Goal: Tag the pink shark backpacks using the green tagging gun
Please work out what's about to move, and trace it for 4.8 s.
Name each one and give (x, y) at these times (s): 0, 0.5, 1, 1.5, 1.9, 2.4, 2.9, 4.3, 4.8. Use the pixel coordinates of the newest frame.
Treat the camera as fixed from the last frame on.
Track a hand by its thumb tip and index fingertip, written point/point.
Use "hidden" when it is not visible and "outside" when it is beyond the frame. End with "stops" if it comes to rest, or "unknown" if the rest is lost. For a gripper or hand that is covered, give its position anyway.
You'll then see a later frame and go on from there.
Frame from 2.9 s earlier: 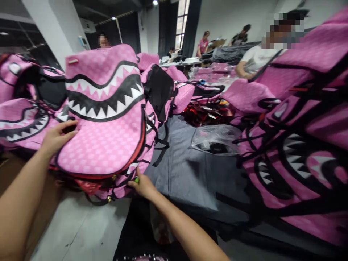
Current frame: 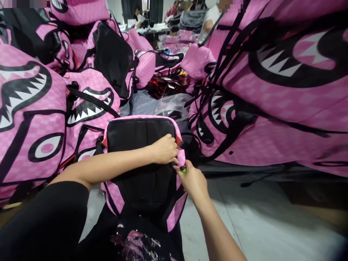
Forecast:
pink shark backpack: (144, 170) (144, 160) (142, 155) (141, 153) (141, 150) (141, 149) (142, 151) (154, 181) (154, 176)
green pen-shaped tagging tool: (184, 170) (203, 179) (197, 164) (192, 166) (191, 164) (191, 164) (192, 163) (170, 165) (174, 167)
left hand: (180, 163)/(172, 155) (167, 150)/(165, 140) (166, 160)/(167, 153) (167, 161)/(167, 158) (167, 159)/(167, 158) (168, 158)/(167, 158) (168, 158)/(167, 157) (149, 142)/(159, 122) (150, 148)/(171, 124)
right hand: (176, 166)/(182, 167) (194, 162)/(191, 162) (180, 157)/(187, 159) (176, 159)/(179, 162) (176, 158)/(179, 162) (177, 158)/(179, 162) (177, 158)/(179, 161) (161, 158)/(157, 149) (165, 164)/(161, 153)

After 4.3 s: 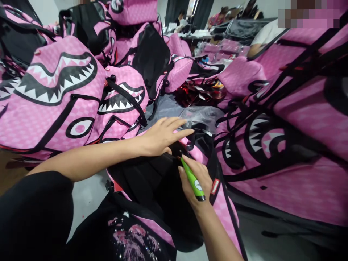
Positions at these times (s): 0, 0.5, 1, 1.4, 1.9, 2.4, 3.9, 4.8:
pink shark backpack: (169, 188) (169, 184) (170, 182) (170, 179) (171, 177) (171, 176) (170, 184) (170, 176)
green pen-shaped tagging tool: (192, 178) (196, 183) (194, 170) (194, 170) (192, 166) (194, 166) (185, 168) (175, 157)
left hand: (172, 148)/(190, 131) (169, 154)/(201, 136) (177, 148)/(190, 135) (177, 147)/(195, 134) (181, 148)/(199, 134) (182, 149)/(199, 136) (158, 140)/(184, 132) (160, 138)/(175, 127)
right hand: (181, 168)/(182, 158) (185, 176)/(184, 164) (184, 167)/(180, 162) (188, 168)/(184, 162) (186, 164)/(182, 159) (186, 164)/(180, 159) (181, 166)/(178, 161) (167, 152)/(167, 149)

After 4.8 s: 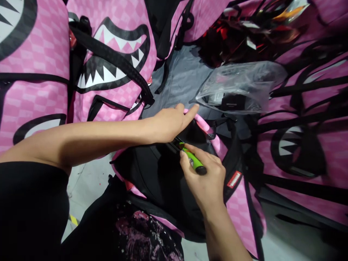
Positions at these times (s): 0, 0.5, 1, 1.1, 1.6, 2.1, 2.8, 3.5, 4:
pink shark backpack: (182, 181) (179, 179) (181, 178) (181, 177) (179, 176) (179, 179) (175, 177) (178, 172) (178, 174)
green pen-shaped tagging tool: (192, 158) (187, 153) (194, 156) (190, 153) (192, 151) (194, 155) (267, 115) hidden hidden
right hand: (180, 151)/(181, 144) (178, 148)/(179, 141) (183, 148)/(183, 143) (182, 149)/(182, 143) (181, 147)/(180, 142) (184, 147)/(183, 142) (250, 113)/(241, 112) (212, 126)/(216, 117) (221, 122)/(220, 125)

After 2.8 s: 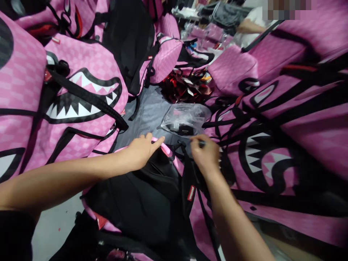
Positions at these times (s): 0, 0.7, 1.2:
right hand: (193, 143)/(189, 141) (175, 149)/(177, 142) (180, 147)/(179, 149)

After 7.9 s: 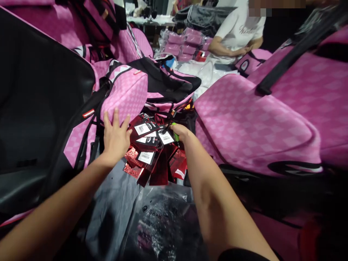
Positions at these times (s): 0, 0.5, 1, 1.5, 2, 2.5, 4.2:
green pen-shaped tagging tool: (176, 135) (177, 127) (176, 135) (110, 158) (116, 172) (164, 122) (178, 133)
bunch of red hang tags: (155, 151) (154, 148) (155, 153) (145, 147) (140, 167) (133, 176) (130, 173)
pink shark backpack: (125, 94) (125, 82) (125, 90) stops
left hand: (131, 131)/(129, 117) (130, 97)/(125, 93) (159, 120)/(167, 112) (115, 170)/(116, 142) (121, 176)/(129, 169) (120, 178)/(128, 178) (122, 174)/(132, 170)
right hand: (165, 127)/(163, 127) (167, 124)/(167, 121) (163, 132)/(165, 132) (118, 157)/(115, 155) (119, 175)/(114, 166) (159, 125)/(161, 122) (164, 134)/(168, 133)

